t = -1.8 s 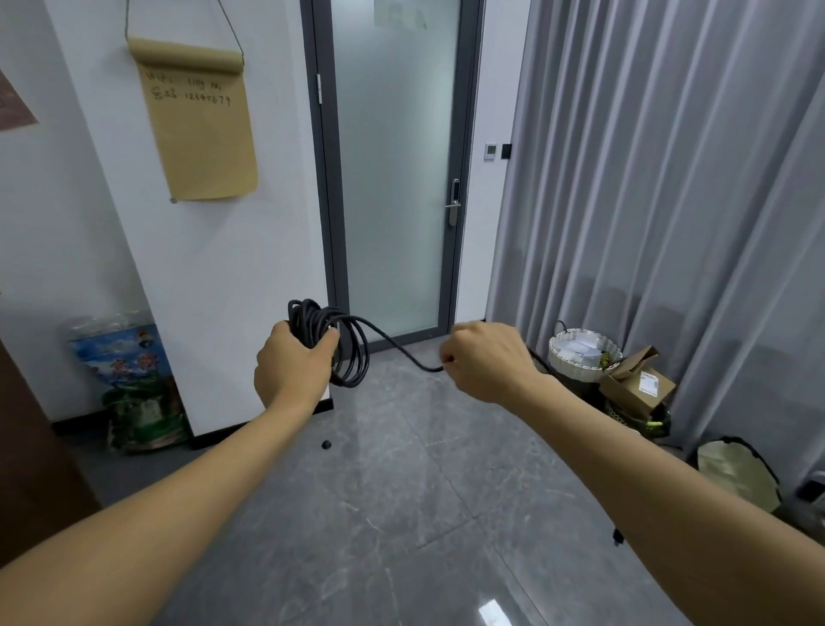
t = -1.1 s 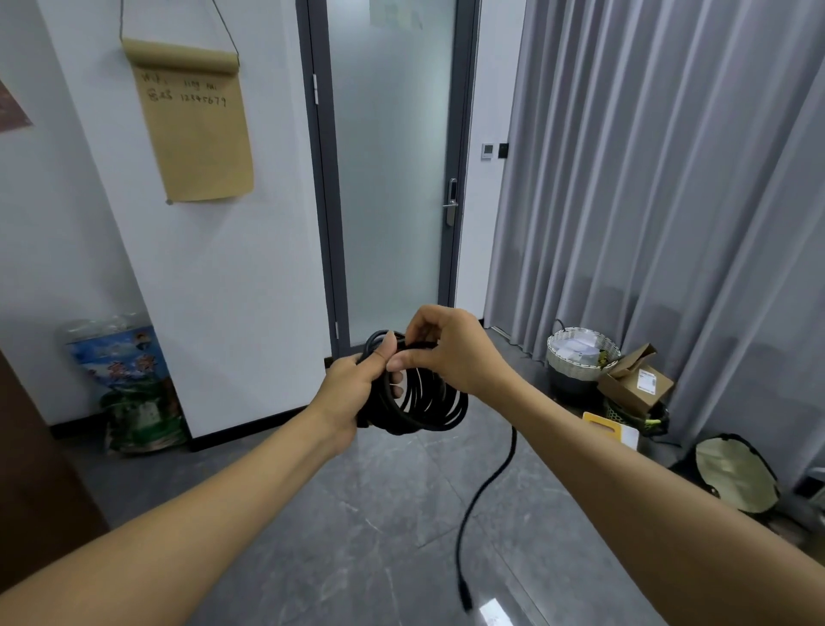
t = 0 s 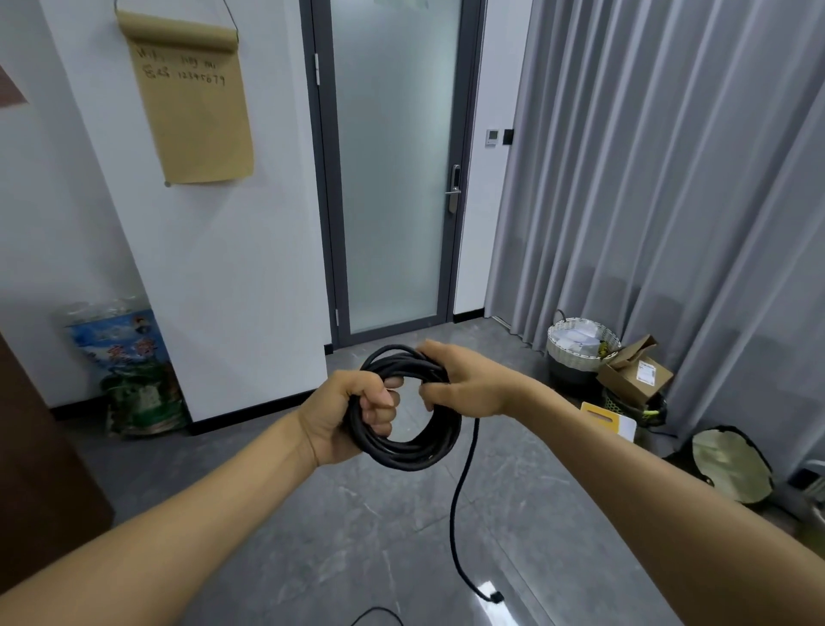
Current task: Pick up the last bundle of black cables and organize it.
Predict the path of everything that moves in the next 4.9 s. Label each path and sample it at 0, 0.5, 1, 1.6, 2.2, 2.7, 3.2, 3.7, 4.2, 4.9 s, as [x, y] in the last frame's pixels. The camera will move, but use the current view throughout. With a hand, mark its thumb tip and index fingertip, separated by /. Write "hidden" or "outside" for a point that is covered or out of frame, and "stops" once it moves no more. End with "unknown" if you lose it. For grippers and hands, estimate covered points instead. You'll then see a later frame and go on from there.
thick black coiled cable: [405, 408] [412, 401] [396, 410] [390, 423] [365, 429] [369, 428] [385, 439] [369, 410] [350, 368] [332, 350]
left hand: [392, 408]/[383, 383] [420, 363]/[413, 379] [384, 344]/[385, 385] [384, 352]/[387, 392] [362, 367]/[346, 409] [356, 371]/[361, 403] [379, 399]/[392, 416] [360, 368]/[348, 410] [349, 333]/[336, 352] [334, 319]/[311, 321]
right hand: [424, 391]/[417, 379] [432, 383]/[430, 379] [400, 396]/[411, 383] [416, 362]/[434, 391] [359, 404]/[360, 389] [364, 404]/[357, 393] [379, 415]/[373, 406] [387, 383]/[401, 395] [368, 361]/[355, 379] [392, 348]/[389, 355]

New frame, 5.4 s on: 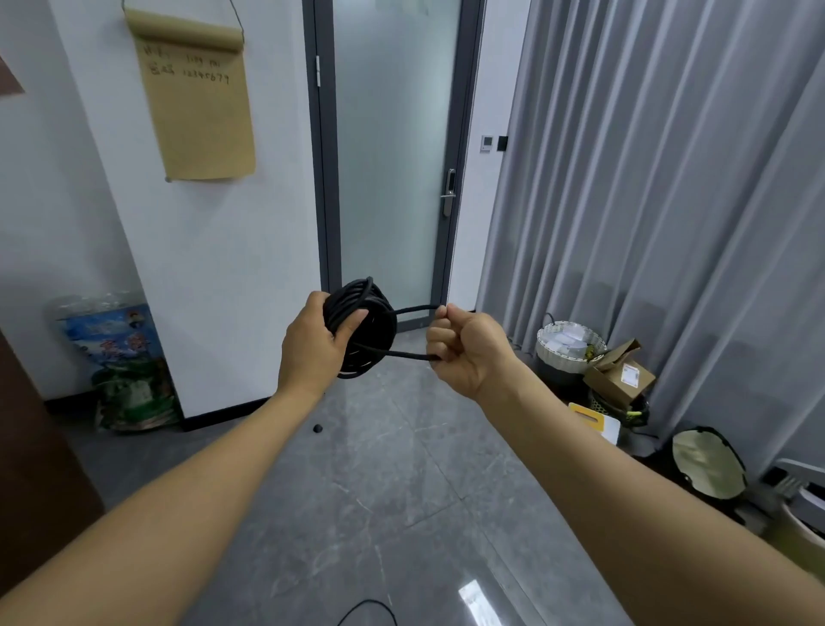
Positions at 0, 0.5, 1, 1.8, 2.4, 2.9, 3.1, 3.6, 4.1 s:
thick black coiled cable: [361, 328] [383, 331] [419, 322] [419, 325] [389, 310] [370, 317] [371, 314] [362, 315] [363, 321]
left hand: [362, 306]/[336, 310] [377, 295]/[361, 318] [390, 286]/[400, 315] [394, 287]/[399, 318] [385, 293]/[370, 307] [369, 296]/[347, 315] [366, 294]/[349, 314] [342, 284]/[344, 310] [333, 299]/[350, 325]
right hand: [443, 311]/[439, 314] [487, 340]/[471, 343] [461, 323]/[444, 330] [427, 325]/[429, 324] [387, 325]/[391, 331] [375, 327]/[368, 333] [379, 328]/[377, 333] [404, 314]/[401, 336] [413, 327]/[417, 354]

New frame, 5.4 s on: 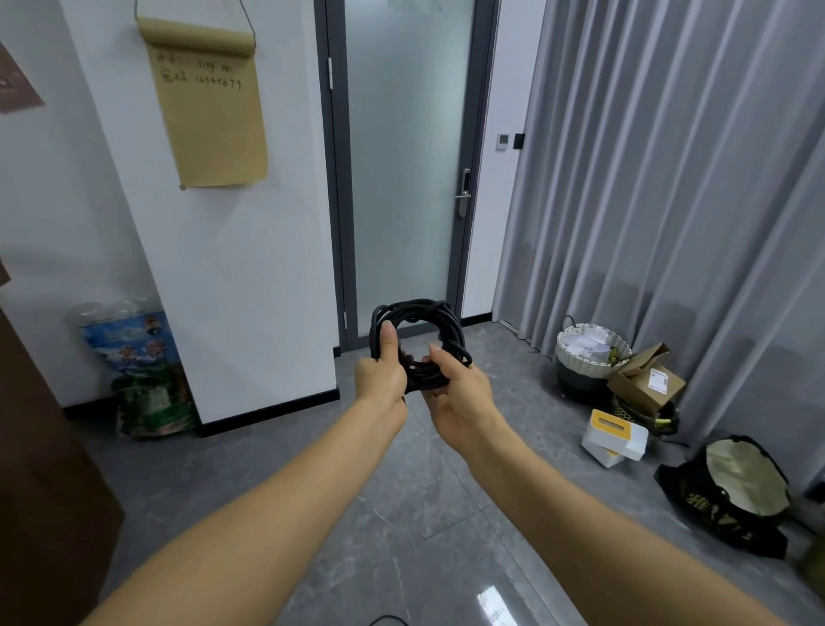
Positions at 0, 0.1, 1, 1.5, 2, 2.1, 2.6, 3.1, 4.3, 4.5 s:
thick black coiled cable: [418, 345] [420, 348] [410, 373] [412, 377] [363, 418] [353, 433] [328, 562] outside outside outside
left hand: [388, 321]/[408, 354] [392, 326]/[411, 350] [402, 360]/[398, 351] [407, 356]/[405, 367] [368, 398]/[366, 411] [360, 414]/[360, 427] [277, 567]/[274, 579] outside outside outside
right hand: [426, 351]/[428, 351] [426, 353]/[429, 353] [415, 386]/[416, 380] [423, 390]/[421, 392] [393, 417]/[394, 424] [386, 434]/[386, 438] [352, 547]/[355, 551] outside outside outside

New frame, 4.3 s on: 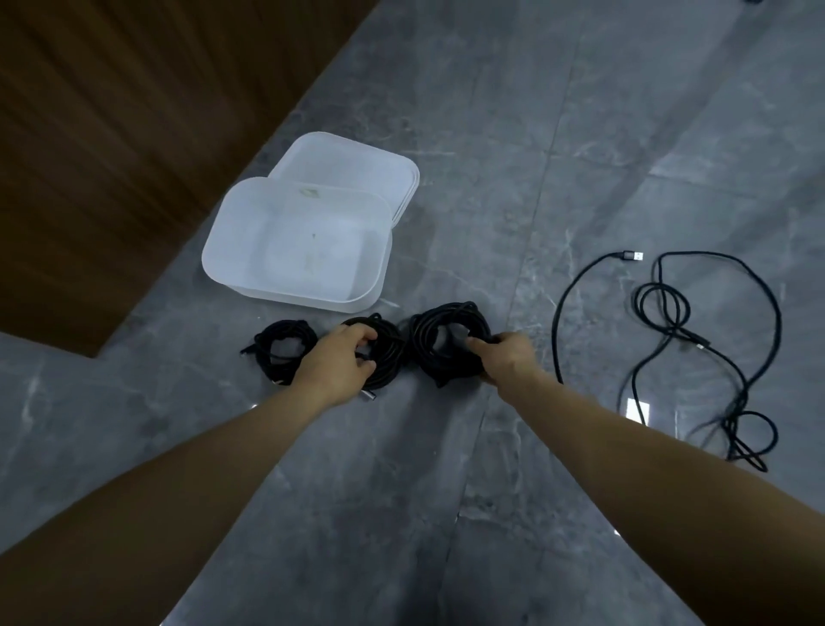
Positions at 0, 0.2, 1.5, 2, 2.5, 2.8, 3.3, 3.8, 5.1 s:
thick black coiled cable: [449, 342] [456, 346] [487, 355] [487, 355] [487, 355] [487, 355] [487, 355] [487, 355] hidden
thin black USB cable: [683, 342] [683, 342] [680, 389] [741, 375] [708, 385] [691, 376] [775, 339] hidden hidden
left hand: [372, 361]/[374, 331] [399, 349]/[400, 322] [570, 435]/[580, 422] [660, 372]/[652, 379] [678, 338]/[660, 336] [668, 336]/[668, 336] [786, 250]/[759, 243] unknown
right hand: [461, 339]/[473, 358] [474, 339]/[489, 361] [677, 441]/[661, 423] [709, 365]/[668, 398] [705, 356]/[717, 386] [698, 365]/[677, 363] outside unknown

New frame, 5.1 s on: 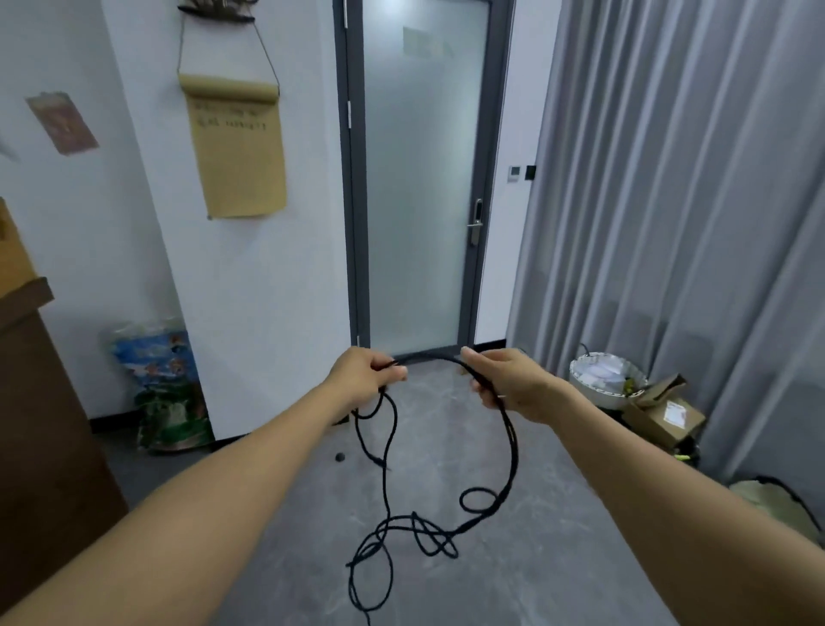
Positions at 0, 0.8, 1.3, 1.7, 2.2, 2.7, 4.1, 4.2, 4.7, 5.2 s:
thin black USB cable: [425, 516] [371, 443] [410, 427] [502, 402] [497, 408] [438, 397] [411, 395] [406, 387] [400, 391] [411, 399]
left hand: [405, 368]/[402, 379] [332, 296]/[335, 310] [346, 267]/[341, 294] [309, 262]/[317, 274] [377, 259]/[391, 276] [416, 268]/[419, 295] [401, 291]/[403, 322] [419, 287]/[423, 325] [391, 274]/[399, 304] [390, 289]/[390, 307]
right hand: [461, 351]/[459, 376] [450, 295]/[442, 300] [449, 275]/[444, 295] [479, 305]/[481, 322] [454, 310]/[454, 316] [434, 267]/[432, 282] [438, 296]/[434, 299] [423, 283]/[418, 285] [418, 295]/[414, 321] [519, 283]/[503, 298]

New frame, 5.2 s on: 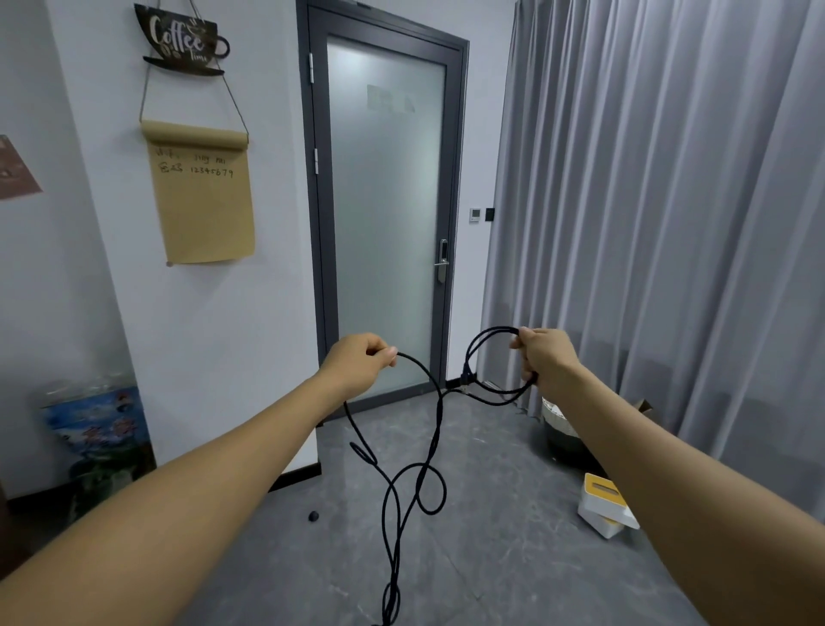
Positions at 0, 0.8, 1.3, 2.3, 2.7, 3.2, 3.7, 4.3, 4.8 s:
thin black USB cable: [423, 462] [444, 484] [480, 466] [429, 436] [450, 440] [490, 452] [442, 471] [483, 448] [489, 449]
left hand: [394, 344]/[395, 363] [447, 365]/[437, 360] [393, 333]/[399, 359] [378, 331]/[385, 343] [323, 324]/[331, 335] [309, 317]/[330, 328] [397, 341]/[407, 368] [343, 329]/[343, 349] [337, 319]/[346, 338]
right hand: [521, 331]/[509, 348] [450, 352]/[446, 386] [518, 385]/[513, 401] [435, 323]/[429, 335] [424, 352]/[424, 370] [444, 368]/[438, 373] [406, 347]/[416, 356] [458, 387]/[463, 398] [449, 427]/[483, 434]

